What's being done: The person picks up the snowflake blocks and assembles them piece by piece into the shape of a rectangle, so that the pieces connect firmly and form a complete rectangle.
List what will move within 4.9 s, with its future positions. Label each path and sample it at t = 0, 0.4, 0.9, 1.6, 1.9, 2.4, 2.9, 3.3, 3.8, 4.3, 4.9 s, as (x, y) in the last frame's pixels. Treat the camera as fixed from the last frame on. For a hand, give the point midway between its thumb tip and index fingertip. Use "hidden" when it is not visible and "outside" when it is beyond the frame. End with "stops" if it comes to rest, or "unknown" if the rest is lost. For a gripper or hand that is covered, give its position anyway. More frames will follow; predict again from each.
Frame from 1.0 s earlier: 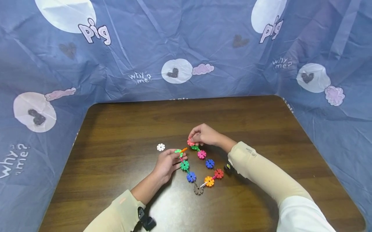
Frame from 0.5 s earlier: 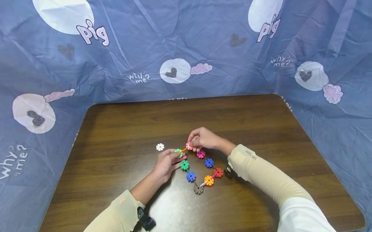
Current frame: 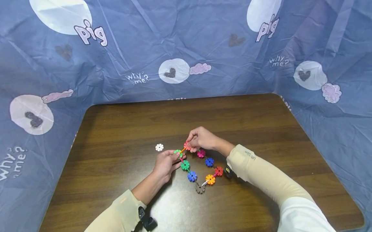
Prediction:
white snowflake block: (159, 148) (159, 148) (159, 148) (158, 148) (161, 147) (185, 138) (189, 143) (189, 144) (187, 147) (186, 142) (187, 145)
right hand: (186, 143) (185, 144) (181, 141) (157, 147) (161, 143) (183, 139) (188, 143) (186, 144) (185, 145) (184, 138) (189, 138)

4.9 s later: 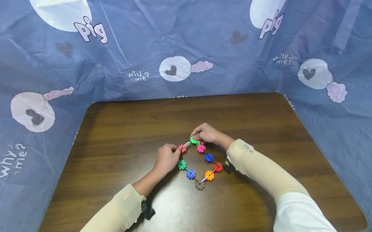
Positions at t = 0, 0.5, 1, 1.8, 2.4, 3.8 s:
red snowflake block: (183, 148) (184, 148) (185, 148) (184, 148) (185, 148) (175, 149)
white snowflake block: (188, 144) (189, 144) (189, 144) (188, 144) (188, 144) (174, 144)
multicolored snowflake block frame: (199, 163) (199, 163) (200, 163) (200, 163) (202, 161) (192, 147)
left hand: (179, 147) (181, 147) (183, 149) (182, 149) (183, 149) (171, 141)
right hand: (190, 137) (189, 138) (190, 138) (189, 138) (188, 138) (209, 135)

